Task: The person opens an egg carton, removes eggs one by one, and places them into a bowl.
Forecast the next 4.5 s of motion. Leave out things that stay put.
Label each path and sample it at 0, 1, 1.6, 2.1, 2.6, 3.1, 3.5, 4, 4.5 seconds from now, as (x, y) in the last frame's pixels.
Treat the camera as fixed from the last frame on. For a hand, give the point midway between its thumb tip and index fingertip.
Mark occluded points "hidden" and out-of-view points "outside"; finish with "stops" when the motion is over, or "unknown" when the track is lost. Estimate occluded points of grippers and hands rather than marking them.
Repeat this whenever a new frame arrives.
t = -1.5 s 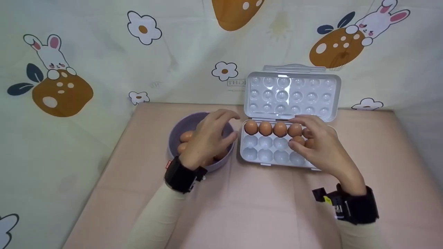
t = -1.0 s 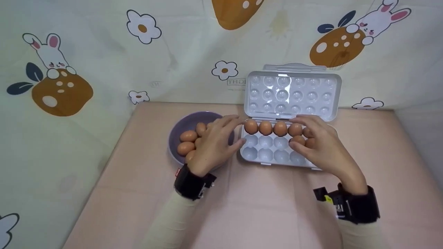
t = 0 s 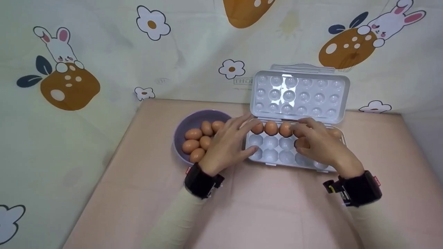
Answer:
brown egg: (301, 143) (300, 144) (299, 136) (289, 139) (278, 142) (271, 147) (266, 145) (223, 124) (197, 123)
left hand: (256, 136) (256, 137) (256, 135) (258, 135) (265, 140) (272, 148) (266, 146) (224, 127) (198, 125)
right hand: (291, 140) (297, 146) (292, 137) (285, 138) (275, 141) (271, 146) (273, 146) (285, 141) (284, 141)

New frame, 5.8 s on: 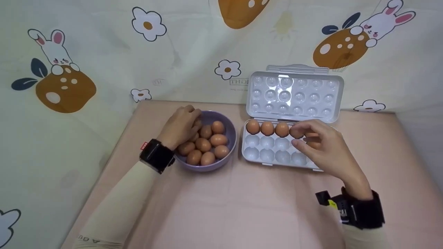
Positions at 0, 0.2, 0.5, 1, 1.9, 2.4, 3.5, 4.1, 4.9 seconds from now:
brown egg: (313, 145) (313, 145) (313, 145) (313, 145) (313, 145) (313, 145) (314, 145) (303, 133) (279, 140)
left hand: (198, 122) (204, 120) (218, 122) (239, 128) (243, 132) (244, 133) (245, 133) (248, 133) (262, 140)
right hand: (290, 138) (298, 135) (306, 134) (306, 136) (307, 138) (306, 145) (310, 147) (299, 136) (277, 141)

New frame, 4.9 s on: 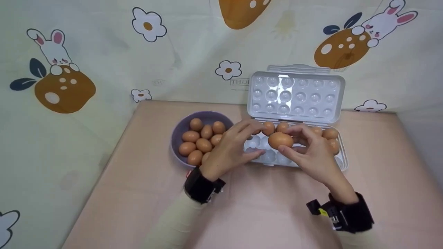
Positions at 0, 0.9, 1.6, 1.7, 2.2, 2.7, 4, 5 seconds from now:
brown egg: (280, 141) (256, 139) (203, 130) (202, 130) (198, 133) stops
left hand: (263, 141) (255, 141) (203, 132) (201, 133) (198, 136) (201, 133) (242, 133) (246, 136)
right hand: (279, 142) (276, 145) (299, 134) (300, 134) (302, 135) (308, 133) (322, 133) (324, 148)

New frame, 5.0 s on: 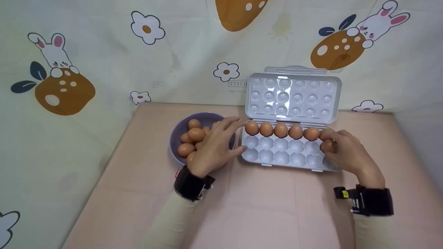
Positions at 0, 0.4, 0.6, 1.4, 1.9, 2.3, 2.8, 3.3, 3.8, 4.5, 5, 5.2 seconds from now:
brown egg: (328, 147) (327, 146) (327, 146) (326, 136) (303, 132) (289, 135) (274, 144) (262, 144) (221, 129) (212, 131) stops
left hand: (244, 137) (245, 137) (245, 137) (245, 135) (247, 135) (253, 138) (267, 148) (259, 145) (220, 133) (212, 135) (215, 134) (217, 130)
right hand: (321, 148) (322, 150) (324, 150) (322, 140) (304, 135) (288, 138) (275, 145) (272, 146) (284, 140) (288, 140) (291, 138) (297, 135)

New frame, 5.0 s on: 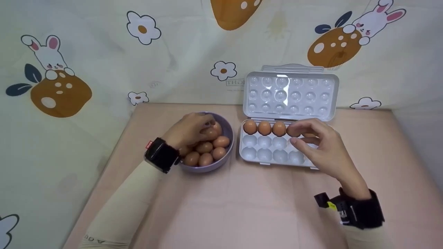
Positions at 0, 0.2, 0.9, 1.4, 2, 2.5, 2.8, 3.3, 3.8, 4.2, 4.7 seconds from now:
brown egg: (250, 127) (250, 127) (250, 127) (250, 127) (250, 127) (250, 127) (247, 127) (247, 127) (255, 124) (270, 124) (277, 130)
left hand: (213, 133) (215, 130) (233, 131) (240, 135) (236, 134) (234, 133) (234, 133) (234, 133) (233, 131) (236, 131) (241, 131)
right hand: (289, 136) (294, 133) (309, 128) (309, 129) (284, 129) (250, 126) (243, 128) (243, 129) (252, 125) (270, 127) (278, 132)

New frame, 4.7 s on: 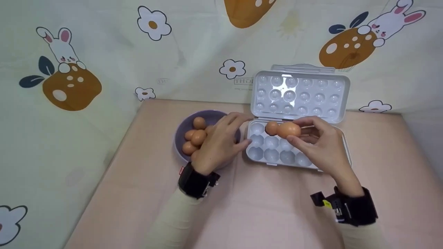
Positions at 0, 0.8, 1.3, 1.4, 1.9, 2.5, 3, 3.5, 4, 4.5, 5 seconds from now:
brown egg: (289, 131) (272, 140) (253, 134) (243, 129) (199, 122) (186, 130) (186, 133) stops
left hand: (250, 131) (269, 143) (251, 135) (241, 131) (199, 125) (185, 132) (185, 133) (195, 131) (225, 127) (241, 129) (241, 129)
right hand: (288, 133) (274, 141) (276, 138) (278, 137) (284, 135) (284, 135) (283, 136) (289, 134) (295, 133) stops

